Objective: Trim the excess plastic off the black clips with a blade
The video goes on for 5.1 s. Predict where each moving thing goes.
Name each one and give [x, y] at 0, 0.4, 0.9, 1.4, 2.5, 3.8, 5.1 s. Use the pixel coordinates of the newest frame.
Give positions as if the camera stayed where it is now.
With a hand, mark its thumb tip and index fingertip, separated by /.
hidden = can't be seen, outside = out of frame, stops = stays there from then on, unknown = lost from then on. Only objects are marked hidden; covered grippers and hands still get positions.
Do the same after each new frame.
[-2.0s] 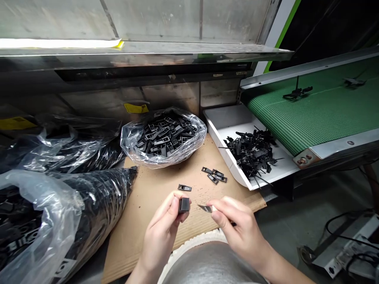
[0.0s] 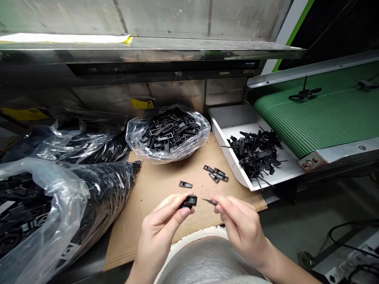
utility knife: [216, 204] [211, 204] [213, 213] [214, 214] [218, 212] [206, 202] [201, 140]
black curved plastic clip: [189, 202] [189, 205] [191, 208] [193, 209] [189, 213] [185, 210] hidden
left hand: [190, 209]/[193, 197] [190, 212]/[193, 198] [189, 213]/[196, 204] [191, 212]/[198, 204] [188, 213]/[192, 207] [179, 219]/[185, 207] [135, 221]/[138, 212]
right hand: [221, 210]/[209, 199] [216, 209]/[204, 200] [210, 212]/[215, 234] [211, 214]/[216, 237] [216, 216]/[206, 209] [190, 214]/[190, 210] [199, 146]/[195, 150]

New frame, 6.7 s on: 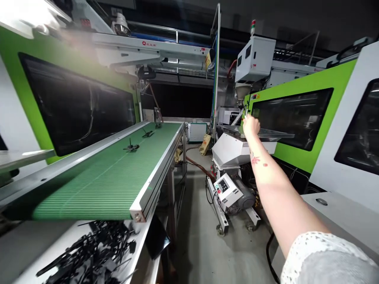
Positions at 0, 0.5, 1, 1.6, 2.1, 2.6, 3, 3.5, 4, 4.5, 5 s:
utility knife: [246, 113] outside hidden hidden hidden hidden hidden hidden hidden hidden hidden
right hand: [241, 110]/[242, 105] outside unknown

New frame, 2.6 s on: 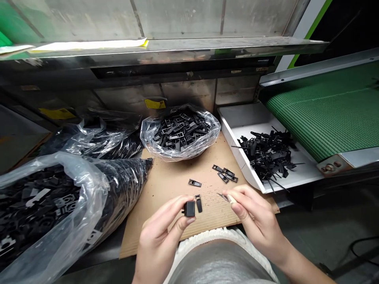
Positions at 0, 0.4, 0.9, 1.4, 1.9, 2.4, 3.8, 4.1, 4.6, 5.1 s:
utility knife: [231, 200] [211, 207] [221, 197] [221, 201] [217, 202] [215, 202] [215, 212] [215, 207] [213, 215] [219, 213]
black curved plastic clip: [189, 209] [192, 208] [198, 205] [188, 201] [192, 205] [191, 206] [193, 208] [193, 209] [192, 212] [189, 201]
left hand: [190, 216]/[194, 203] [191, 213]/[197, 201] [199, 210]/[203, 199] [188, 202]/[192, 193] [193, 213]/[197, 201] [192, 213]/[196, 201] [190, 211]/[197, 201] [190, 211]/[197, 203] [188, 217]/[198, 207] [190, 210]/[189, 199]
right hand: [233, 203]/[221, 194] [210, 204]/[210, 219] [207, 205]/[210, 206] [217, 199]/[214, 207] [218, 206]/[210, 196] [217, 206]/[209, 199] [215, 212]/[209, 224] [216, 210]/[208, 215] [211, 217]/[213, 236] [221, 217]/[209, 205]

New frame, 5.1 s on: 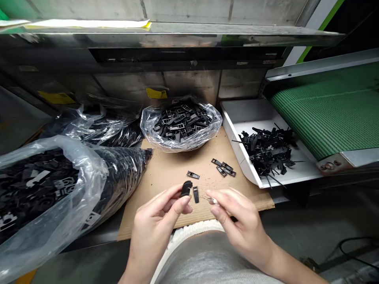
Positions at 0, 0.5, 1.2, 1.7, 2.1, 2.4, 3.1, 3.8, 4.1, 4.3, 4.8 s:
utility knife: [214, 202] [205, 200] [206, 204] [218, 200] [211, 191] [220, 178] [217, 201] [211, 199] [208, 199] [207, 198] [216, 205]
black curved plastic clip: [186, 189] [189, 193] [188, 198] [186, 197] [185, 196] [190, 193] [193, 193] [191, 198] [190, 200] [191, 200] [190, 204]
left hand: [186, 197]/[186, 188] [191, 202]/[188, 191] [190, 208]/[188, 196] [189, 206]/[189, 195] [190, 201]/[191, 192] [190, 197]/[192, 189] [192, 203]/[197, 193] [186, 206]/[195, 197] [187, 205]/[197, 196] [187, 206]/[197, 197] [184, 205]/[197, 204]
right hand: [217, 206]/[206, 193] [207, 207]/[200, 190] [206, 209]/[198, 196] [215, 194]/[202, 193] [193, 190]/[194, 198] [210, 185]/[206, 187] [215, 204]/[205, 195] [213, 203]/[202, 195] [209, 204]/[199, 200] [207, 203]/[200, 205] [214, 212]/[206, 213]

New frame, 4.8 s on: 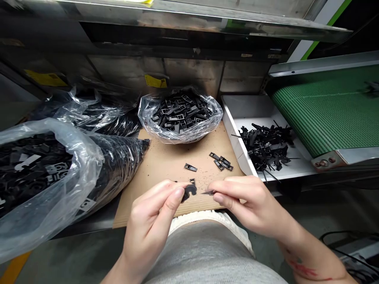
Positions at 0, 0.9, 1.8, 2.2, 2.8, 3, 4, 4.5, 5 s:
utility knife: [214, 193] [218, 186] [224, 200] [224, 187] [221, 193] [220, 192] [223, 192] [227, 186] [221, 199]
black curved plastic clip: [189, 191] [194, 199] [191, 186] [197, 181] [201, 186] stops
left hand: [182, 192]/[195, 192] [189, 191]/[192, 210] [181, 184]/[192, 186] [195, 189]/[202, 177] [195, 193]/[206, 179] [195, 195]/[207, 180] [198, 192]/[204, 181] stops
right hand: [212, 199]/[204, 201] [199, 201]/[194, 186] [197, 206]/[194, 203] [204, 187]/[207, 195] [222, 198]/[208, 191] [218, 195]/[206, 192] [215, 192]/[208, 186] [219, 184]/[212, 190] [213, 196]/[203, 193]

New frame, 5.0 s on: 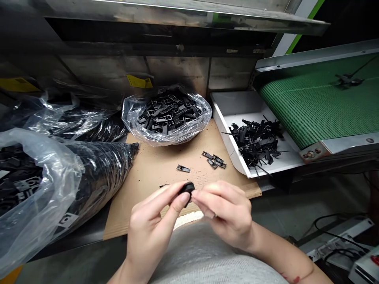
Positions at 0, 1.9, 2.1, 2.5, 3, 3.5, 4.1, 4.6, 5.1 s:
utility knife: [207, 204] [213, 207] [208, 198] [200, 199] [218, 179] [203, 197] [214, 189] [205, 189] [202, 191]
black curved plastic clip: [164, 186] [164, 186] [165, 187] [182, 193] [185, 209] [185, 199] [186, 190] [181, 189] [180, 191]
right hand: [200, 201]/[188, 199] [201, 194]/[197, 196] [202, 195]/[195, 194] [201, 203]/[192, 191] [217, 191]/[208, 181] [200, 194]/[195, 206] [198, 192]/[201, 202] [206, 192]/[197, 189] [201, 195]/[192, 189]

